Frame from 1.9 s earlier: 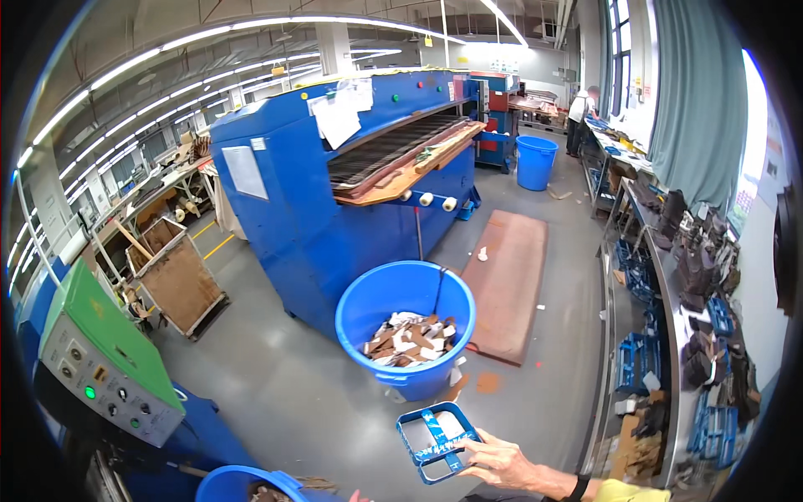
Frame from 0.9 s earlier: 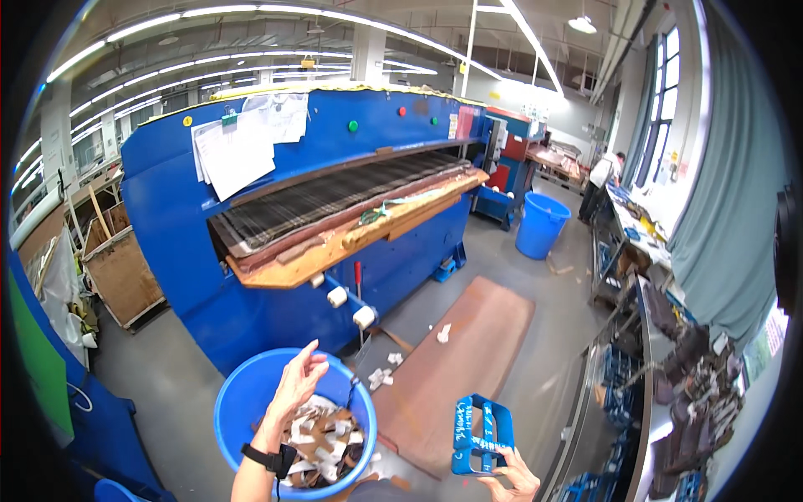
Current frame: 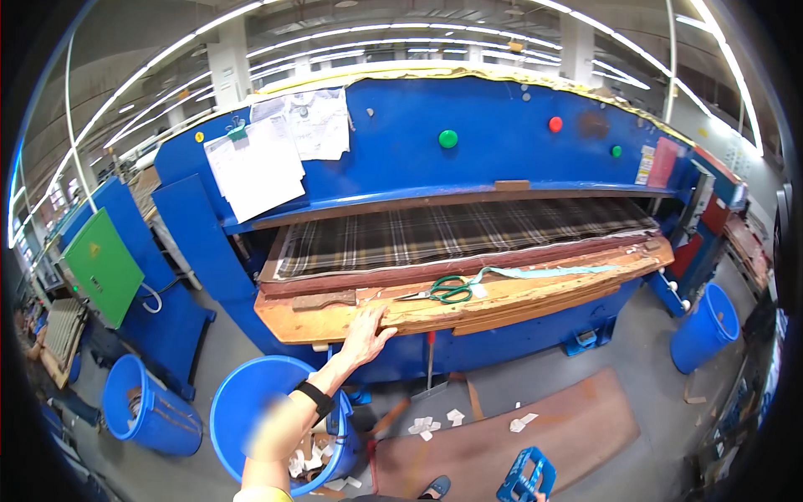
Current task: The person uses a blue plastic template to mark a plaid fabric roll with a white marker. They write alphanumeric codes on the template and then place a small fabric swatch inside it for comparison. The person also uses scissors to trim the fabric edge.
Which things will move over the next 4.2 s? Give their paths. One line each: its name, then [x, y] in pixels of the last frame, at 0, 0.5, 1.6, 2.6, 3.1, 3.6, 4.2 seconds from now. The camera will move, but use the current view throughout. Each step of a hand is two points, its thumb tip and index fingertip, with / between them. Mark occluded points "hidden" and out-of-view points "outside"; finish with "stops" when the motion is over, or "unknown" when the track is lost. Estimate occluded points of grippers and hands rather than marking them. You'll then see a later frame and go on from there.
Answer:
blue cutting die template: [527, 477] [530, 402] [444, 300] [431, 328] [430, 333] [427, 330] [420, 317]
sliding wooden press table with plaid fabric: [458, 257] [445, 254] [375, 253] [389, 227] [451, 307] stops
left hand: [398, 333]/[387, 306] [402, 340]/[388, 312] [286, 290]/[279, 290] [278, 302]/[272, 296] unknown
right hand: outside [532, 443]/[543, 435] [450, 335]/[459, 325] [432, 346]/[434, 333] [428, 349]/[432, 336] [427, 347]/[433, 334] [426, 338]/[432, 330]

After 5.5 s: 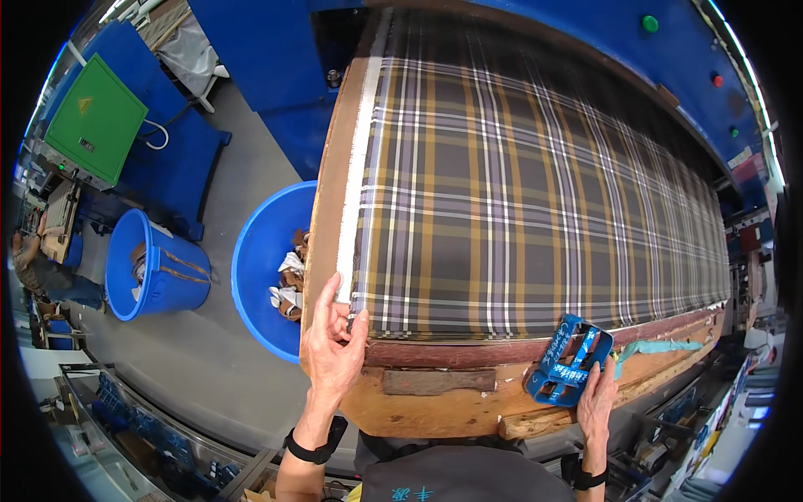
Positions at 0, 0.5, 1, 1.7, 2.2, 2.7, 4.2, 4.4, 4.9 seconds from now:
blue cutting die template: [568, 361] [555, 306] [437, 275] [421, 273] [418, 272] [383, 328] [417, 273] [415, 272] [410, 273]
left hand: [360, 316]/[335, 277] [363, 317]/[338, 274] [366, 322]/[337, 277] [364, 325]/[335, 279] [362, 323]/[335, 279] [406, 387]/[302, 321] [364, 324]/[327, 260] [364, 324]/[329, 259] [361, 330]/[336, 264]
right hand: [597, 366]/[602, 355] [596, 313]/[595, 301] [483, 269]/[489, 261] [466, 269]/[474, 266] [460, 269]/[472, 272] [430, 351]/[432, 350] [457, 302]/[468, 262] [455, 295]/[467, 262] [454, 293]/[460, 278]

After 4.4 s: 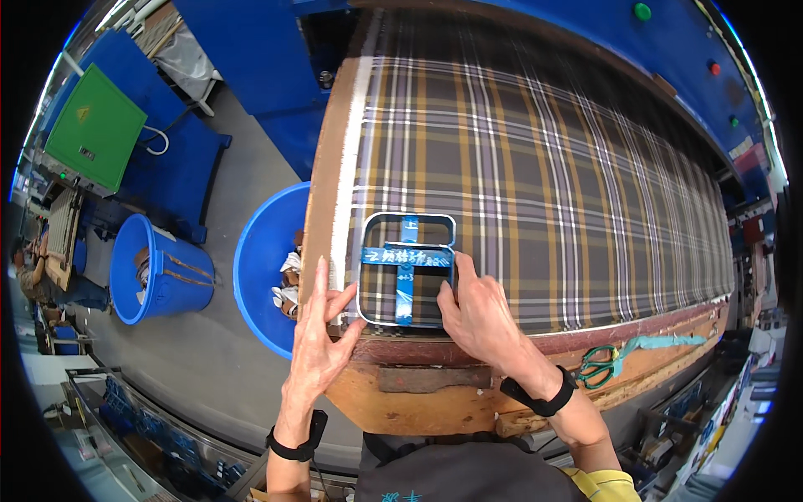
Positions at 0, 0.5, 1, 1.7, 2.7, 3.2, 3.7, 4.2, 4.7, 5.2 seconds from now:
blue cutting die template: [406, 270] [402, 270] [404, 270] [405, 271] [410, 274] [411, 272] [432, 298] [371, 461] outside outside
left hand: [358, 322]/[321, 259] [356, 328]/[328, 263] [360, 328]/[371, 290] [369, 330]/[342, 269] [370, 332]/[339, 271] [373, 331]/[339, 271] [383, 368]/[306, 264] [471, 495]/[431, 456] outside outside
right hand: [447, 291]/[459, 258] [446, 290]/[452, 275] [478, 291]/[467, 286] [447, 309]/[455, 298] [446, 308]/[462, 286] [450, 310]/[465, 269] [493, 322]/[473, 304] [477, 400]/[467, 382] [426, 484]/[417, 475] outside

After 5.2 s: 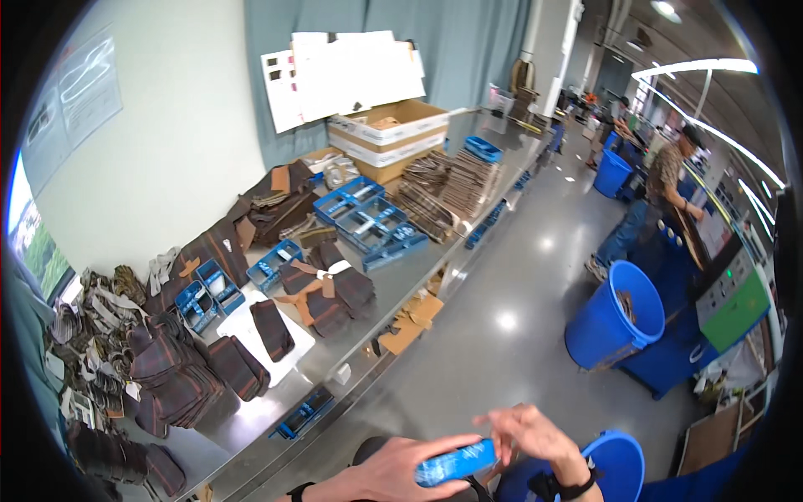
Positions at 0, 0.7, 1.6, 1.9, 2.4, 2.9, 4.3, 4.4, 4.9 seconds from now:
blue cutting die template: [455, 463] [236, 336] hidden hidden hidden hidden hidden hidden hidden
white marker pen: hidden hidden [309, 135] [340, 128] [447, 396] outside hidden hidden hidden
left hand: [456, 488]/[473, 438] [237, 327]/[221, 324] [217, 297]/[206, 311] [228, 272]/[222, 274] [303, 262]/[313, 248] [418, 442]/[453, 418] unknown
right hand: [494, 417]/[479, 429] [350, 155]/[349, 156] [313, 144]/[314, 136] [350, 113]/[348, 120] [448, 367]/[444, 371] outside unknown

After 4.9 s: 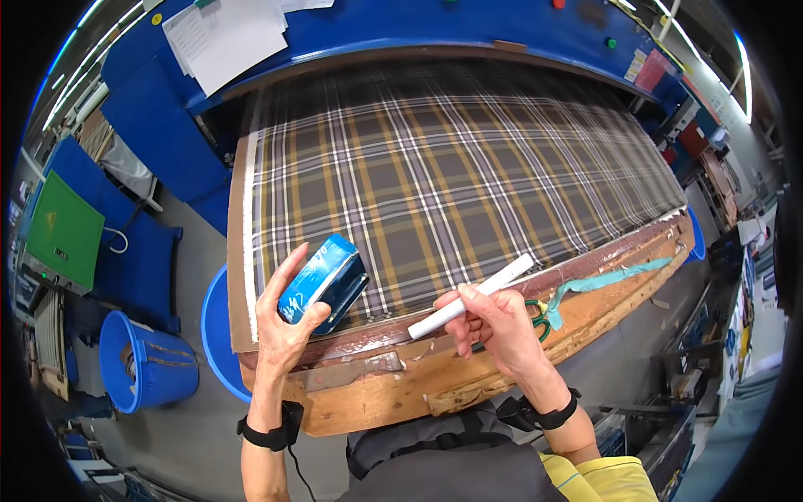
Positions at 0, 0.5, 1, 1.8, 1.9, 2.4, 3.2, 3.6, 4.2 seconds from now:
blue cutting die template: [324, 285] [322, 287] [325, 284] [320, 286] [320, 286] [320, 286] [323, 285] [320, 282] [340, 308]
white marker pen: [470, 296] [449, 296] [447, 300] [444, 368] [445, 368] [488, 322] [455, 322] [462, 322] [464, 304]
white marker cap: [424, 326] [409, 326] [405, 331] [399, 409] [399, 407] [331, 402] hidden hidden hidden
left hand: [335, 307]/[302, 249] [321, 306]/[296, 251] [299, 311]/[233, 267] [408, 408]/[380, 356] [402, 404]/[380, 355] [312, 380]/[328, 357] [294, 282]/[281, 266] [281, 258]/[272, 244] [303, 271]/[298, 258]
right hand: [467, 286]/[440, 308] [439, 290]/[423, 308] [429, 301]/[418, 315] [411, 380]/[426, 388] [411, 380]/[425, 387] [463, 324]/[473, 336] [420, 336]/[420, 326] [429, 332]/[431, 328] [430, 317]/[433, 317]

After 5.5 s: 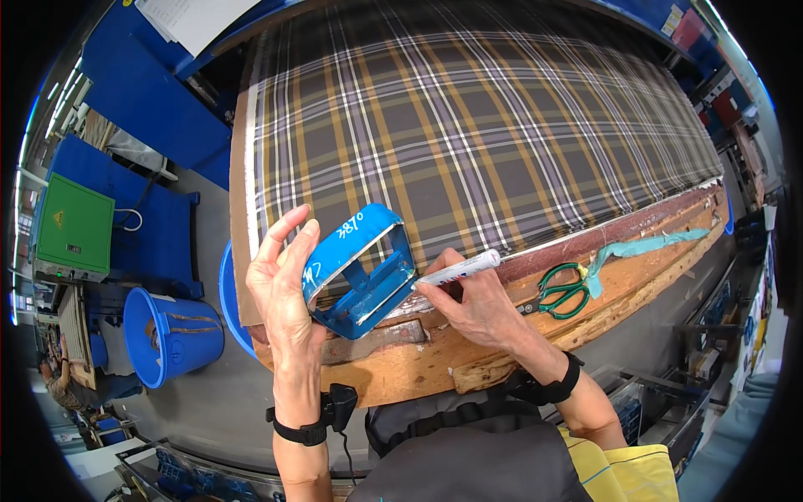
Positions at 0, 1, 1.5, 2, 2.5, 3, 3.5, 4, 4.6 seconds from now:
blue cutting die template: [359, 271] [361, 273] [360, 273] [359, 273] [357, 273] [358, 272] [347, 283] [352, 294] [351, 330]
white marker pen: [457, 270] [457, 267] [458, 268] [459, 269] [455, 275] [465, 270] [492, 277] [463, 299] [385, 312]
left hand: [315, 227]/[305, 208] [317, 230]/[307, 210] [318, 230]/[307, 210] [318, 230]/[306, 210] [318, 230]/[307, 212] [316, 231]/[306, 212] [274, 261]/[276, 244] [263, 305]/[288, 270] [274, 278]/[308, 248]

